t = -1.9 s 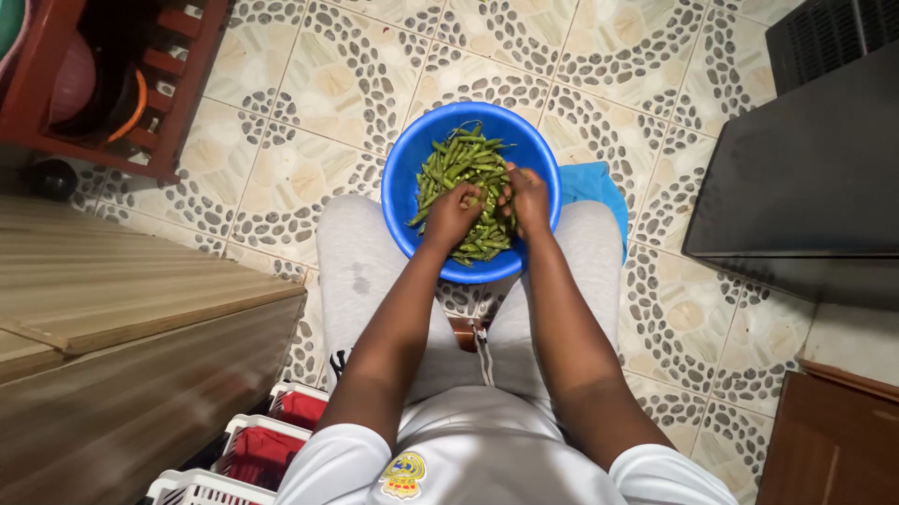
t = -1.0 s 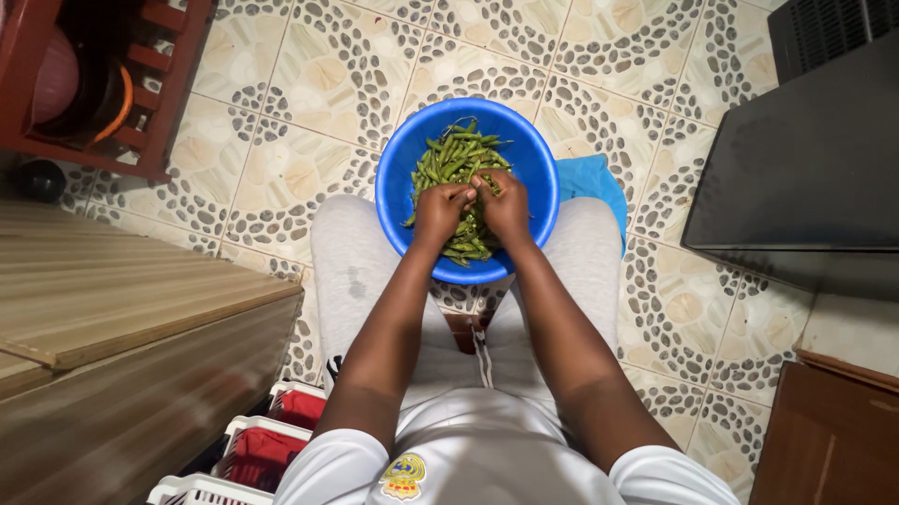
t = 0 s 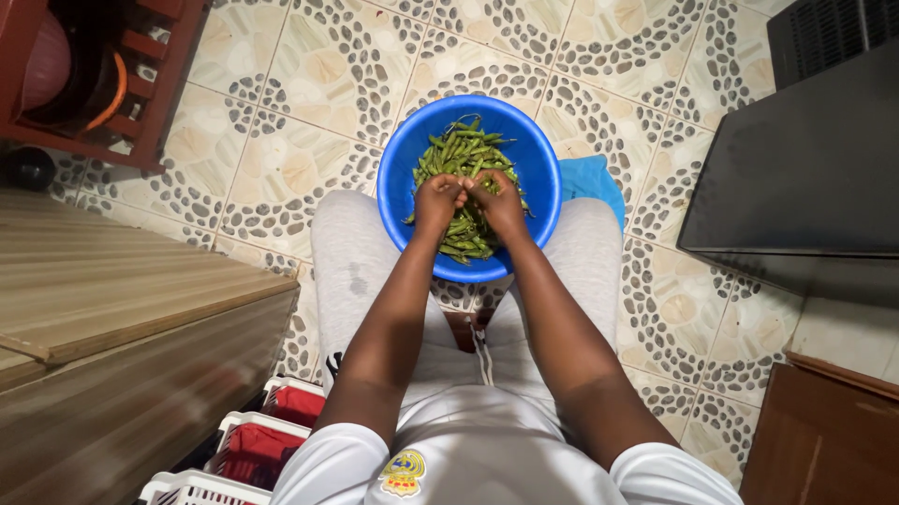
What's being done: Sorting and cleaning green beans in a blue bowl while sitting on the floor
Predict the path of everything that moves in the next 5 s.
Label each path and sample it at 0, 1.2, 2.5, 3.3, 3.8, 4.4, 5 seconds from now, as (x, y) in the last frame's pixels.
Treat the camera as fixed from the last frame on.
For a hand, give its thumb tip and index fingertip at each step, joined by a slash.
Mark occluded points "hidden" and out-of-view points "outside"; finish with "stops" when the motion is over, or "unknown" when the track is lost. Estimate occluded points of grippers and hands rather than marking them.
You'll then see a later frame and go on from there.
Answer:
bunch of green bean pods: (490, 185) (499, 182) (492, 189) (514, 188) (510, 192) (498, 181) (498, 178)
green bean pod: (465, 184) (472, 180) (469, 191) (505, 167) hidden hidden hidden
right hand: (464, 182)/(473, 180) (476, 177)/(481, 169) (474, 184)/(476, 181) (506, 160)/(505, 160) (507, 164)/(506, 165) (476, 176)/(484, 174) (478, 170)/(483, 174)

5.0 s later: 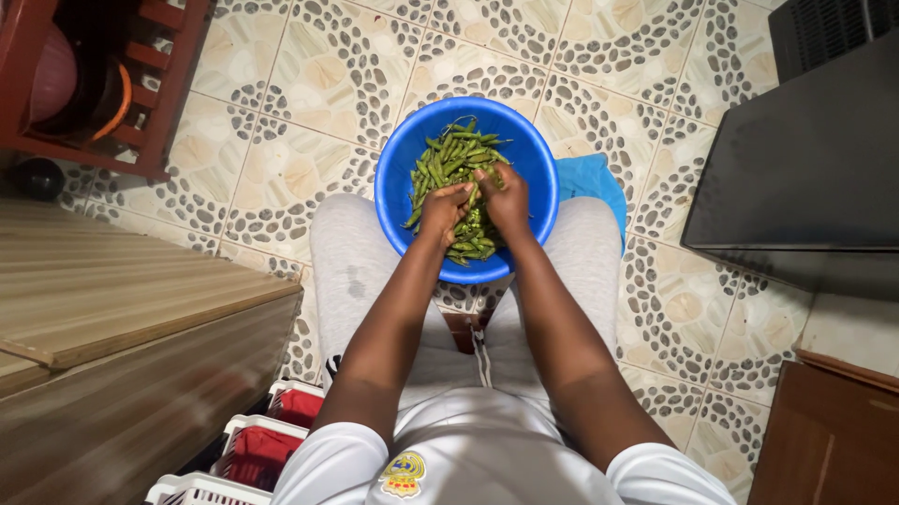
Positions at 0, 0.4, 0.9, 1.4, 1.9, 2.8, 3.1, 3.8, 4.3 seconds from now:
green bean pod: hidden hidden hidden hidden hidden (440, 175) (444, 186) (461, 182) (461, 187)
left hand: (475, 186)/(471, 183) (466, 184)/(470, 182) (451, 187)/(460, 187) (473, 186)/(468, 176) (461, 173)/(454, 174) (456, 178)/(446, 171) (437, 172)/(433, 165) (457, 180)/(447, 189) (466, 175)/(456, 177)
right hand: (476, 172)/(481, 175) (479, 182)/(485, 181) (475, 188)/(479, 197) (482, 178)/(496, 169) (472, 180)/(481, 170) (470, 188)/(475, 181) (470, 195)/(474, 187) (473, 179)/(483, 178) (463, 201)/(466, 189)

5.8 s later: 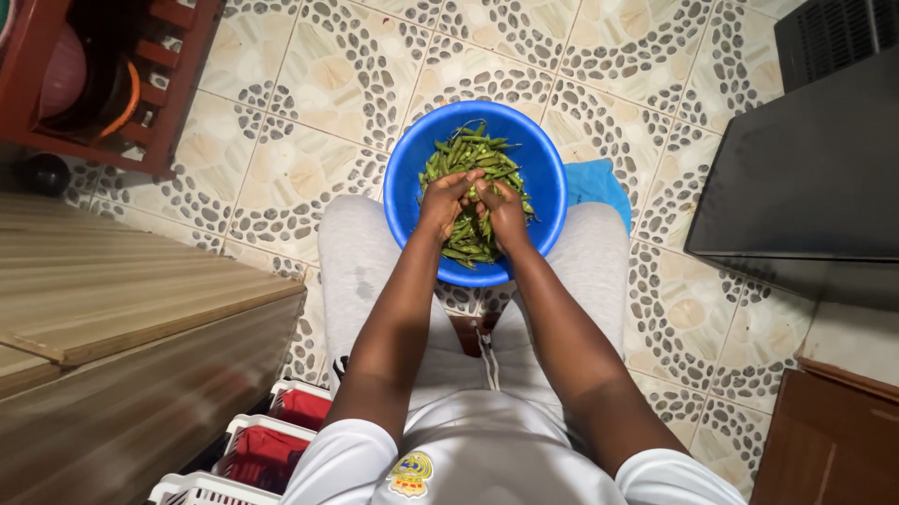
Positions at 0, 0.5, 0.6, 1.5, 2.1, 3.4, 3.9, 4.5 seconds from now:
bunch of green bean pods: (493, 192) (485, 196) (496, 186) (512, 196) (509, 203) (508, 189) (511, 191) (513, 195)
left hand: (479, 170)/(481, 169) (459, 173)/(474, 178) (456, 169)/(470, 172) (450, 222)/(452, 219) (480, 203)/(484, 195) (481, 189)/(485, 186) (479, 205)/(476, 202) (460, 179)/(454, 174)
right hand: (480, 180)/(477, 189) (461, 197)/(471, 190) (476, 179)/(481, 180) (503, 166)/(510, 172) (488, 201)/(491, 194) (486, 182)/(488, 181) (499, 176)/(500, 177) (503, 184)/(501, 180)

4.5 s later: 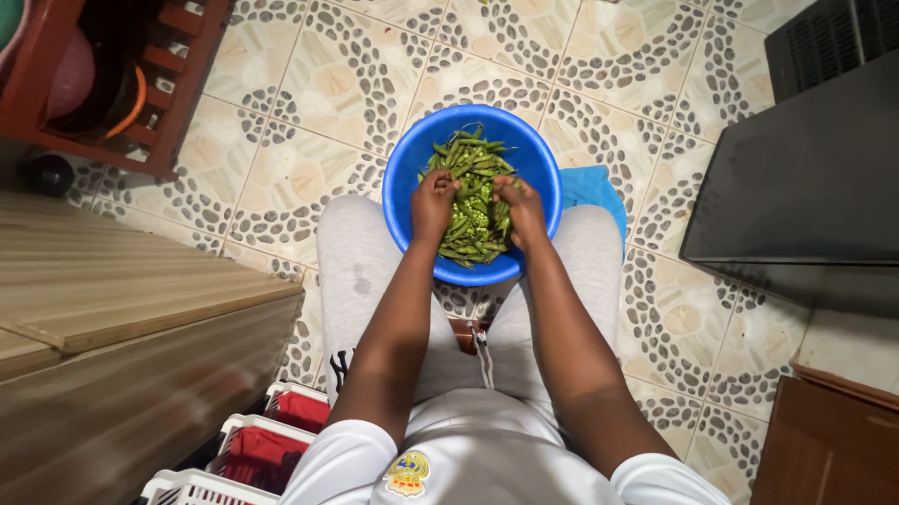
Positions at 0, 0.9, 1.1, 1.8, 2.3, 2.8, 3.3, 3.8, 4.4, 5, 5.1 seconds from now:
bunch of green bean pods: (510, 195) (489, 203) (492, 200) (506, 189) (500, 193) (515, 189) (510, 201) (499, 193) (495, 194) (496, 204) (496, 202)
green bean pod: (451, 181) (475, 199) (472, 193) (478, 185) (481, 193) (487, 193) hidden hidden hidden hidden hidden
left hand: (458, 180)/(452, 175) (480, 198)/(476, 192) (477, 186)/(472, 182) (471, 182)/(472, 177) (473, 197)/(480, 195) (462, 200)/(471, 198) (459, 222)/(459, 221) (477, 204)/(471, 197) (475, 208)/(474, 202) (481, 196)/(480, 196) (476, 193)/(476, 195)
right hand: (500, 184)/(498, 181) (471, 208)/(482, 207) (475, 201)/(480, 203) (483, 179)/(491, 185) (479, 187)/(486, 188) (495, 176)/(500, 181) (508, 167)/(506, 177) (477, 195)/(479, 187) (477, 199)/(484, 198) (490, 188)/(488, 189) (488, 190)/(486, 189)

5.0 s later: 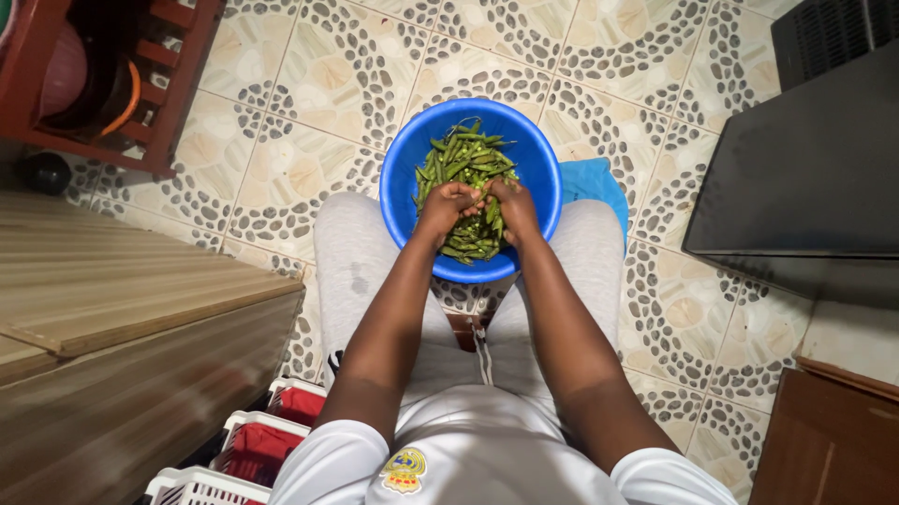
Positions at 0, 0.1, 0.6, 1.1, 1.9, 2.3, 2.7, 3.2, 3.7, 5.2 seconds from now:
bunch of green bean pods: (496, 201) (496, 198) (482, 197) (496, 191) (486, 193) (512, 183) (503, 190) (504, 188) (504, 187) (495, 192)
green bean pod: hidden hidden (461, 192) (470, 195) (467, 192) (494, 179) hidden hidden hidden hidden
green bean pod: hidden hidden hidden hidden hidden hidden (462, 191) (483, 188) (483, 190) (468, 188)
left hand: (481, 192)/(480, 193) (475, 190)/(476, 191) (464, 180)/(461, 190) (460, 188)/(469, 186) (461, 183)/(470, 180) (468, 182)/(467, 173) (473, 197)/(468, 190) (476, 186)/(479, 181) (482, 189)/(484, 182) (461, 181)/(461, 177)
right hand: (490, 185)/(488, 185) (488, 186)/(486, 185) (463, 204)/(466, 202) (479, 195)/(479, 191) (468, 199)/(476, 183) (497, 176)/(504, 170) (485, 193)/(486, 188) (486, 186)/(491, 181) (493, 187)/(495, 184) (480, 197)/(477, 191)

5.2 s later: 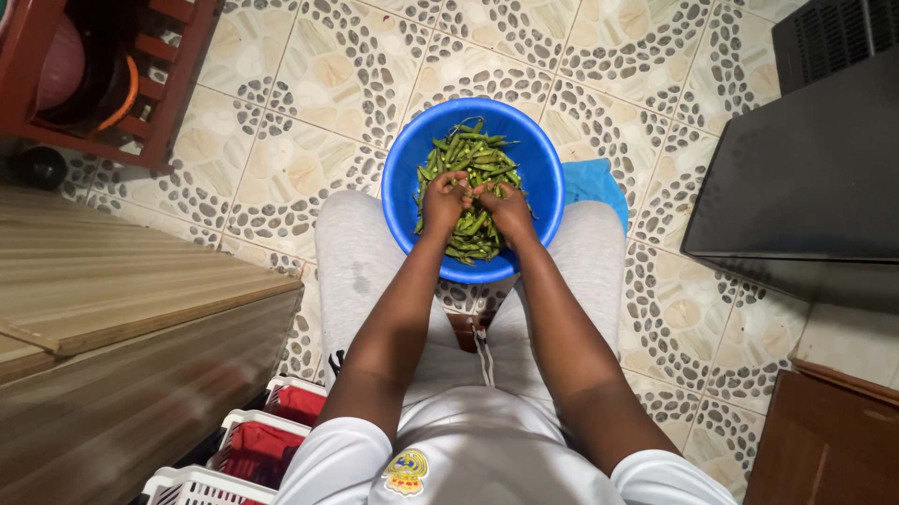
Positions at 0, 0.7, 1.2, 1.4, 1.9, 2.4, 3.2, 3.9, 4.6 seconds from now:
green bean pod: hidden hidden (470, 184) (473, 190) (468, 190) (486, 189) (478, 187) (476, 186) (485, 194)
left hand: (463, 179)/(462, 176) (464, 206)/(470, 200) (468, 182)/(471, 176) (470, 183)/(469, 177) (456, 179)/(470, 174) (487, 193)/(481, 185) (473, 184)/(472, 187) (476, 177)/(472, 182) (478, 181)/(477, 178)
right hand: (482, 196)/(478, 189) (505, 180)/(506, 168) (480, 190)/(487, 179) (476, 197)/(480, 186) (469, 194)/(476, 183) (494, 181)/(497, 182) (484, 178)/(490, 178) (480, 178)/(487, 179) (486, 177)/(493, 172)

